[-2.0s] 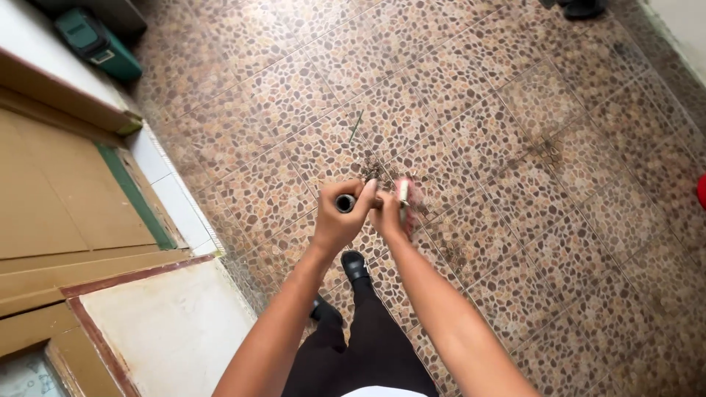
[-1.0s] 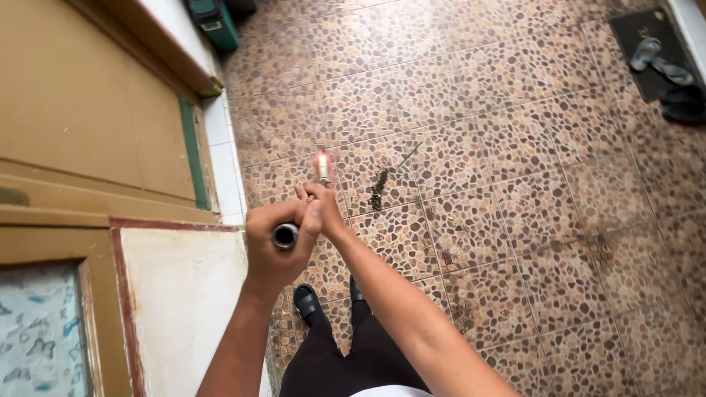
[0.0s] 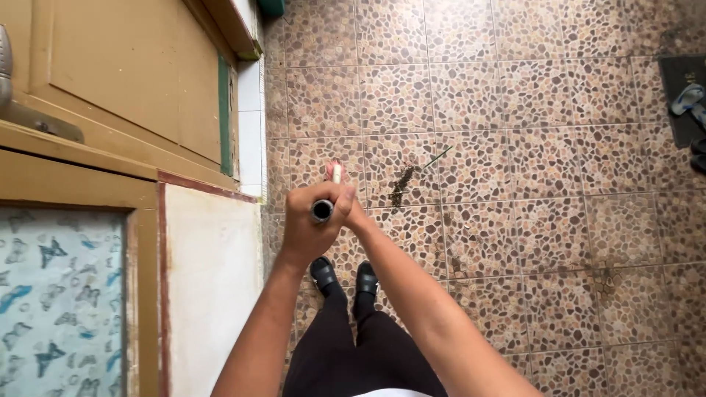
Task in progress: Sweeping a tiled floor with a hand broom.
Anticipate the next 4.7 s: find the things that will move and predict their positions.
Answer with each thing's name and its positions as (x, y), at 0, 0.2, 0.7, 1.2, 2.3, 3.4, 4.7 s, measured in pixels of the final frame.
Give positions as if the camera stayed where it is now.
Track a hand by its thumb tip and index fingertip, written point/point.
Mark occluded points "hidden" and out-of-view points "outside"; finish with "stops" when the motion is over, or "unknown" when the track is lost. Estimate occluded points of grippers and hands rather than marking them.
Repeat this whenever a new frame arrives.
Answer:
broom with pink bristles: (332, 192) (337, 193) (404, 208) (525, 249) (568, 233) (509, 216) (508, 229)
left hand: (351, 190)/(350, 204) (359, 193)/(357, 208) (396, 203)/(387, 220) (563, 264)/(538, 270) (675, 269)/(651, 277) (578, 228)/(555, 248) (575, 233)/(552, 250)
right hand: (318, 194)/(317, 192) (323, 189)/(326, 181) (387, 203)/(389, 204) (490, 231)/(491, 236) (519, 212)/(516, 215) (461, 205)/(457, 206) (461, 211)/(456, 209)

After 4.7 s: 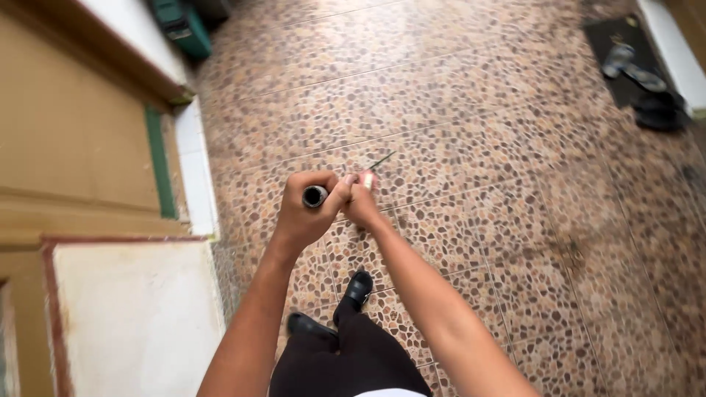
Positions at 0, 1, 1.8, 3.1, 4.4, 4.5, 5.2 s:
broom with pink bristles: (353, 196) (332, 284) (382, 292) (318, 352) (342, 231) (344, 222) (370, 163)
small pile of dirt: (347, 184) (347, 184) (347, 184) (347, 184) (351, 187) (353, 185) (365, 112)
thin green twig: (382, 160) (382, 160) (382, 160) (382, 160) (389, 175) (396, 162) (402, 112)
left hand: (348, 180)/(336, 200) (319, 293)/(322, 307) (397, 252)/(399, 278) (317, 394)/outside (349, 221)/(358, 240) (359, 211)/(366, 229) (373, 185)/(379, 207)
right hand: (338, 192)/(335, 190) (317, 270)/(305, 266) (371, 237)/(369, 251) (307, 349)/(305, 340) (324, 238)/(325, 236) (332, 235)/(321, 226) (350, 179)/(361, 179)

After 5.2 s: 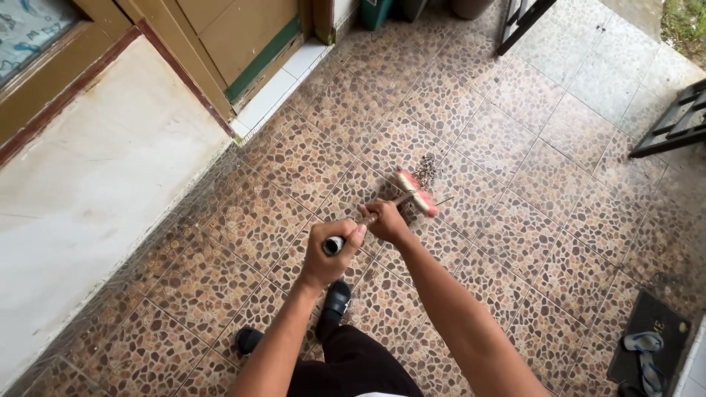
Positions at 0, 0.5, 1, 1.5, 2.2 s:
broom with pink bristles: (379, 213) (301, 211) (186, 204) (141, 187) (200, 157)
small pile of dirt: (424, 173) (400, 183) stops
thin green twig: (440, 203) (404, 209) stops
left hand: (360, 231)/(348, 251) (291, 223)/(276, 248) (155, 203)/(161, 224) (153, 161)/(149, 186) (178, 98)/(179, 127)
right hand: (358, 208)/(365, 216) (286, 201)/(293, 208) (193, 203)/(197, 199) (171, 167)/(166, 173) (211, 147)/(216, 130)

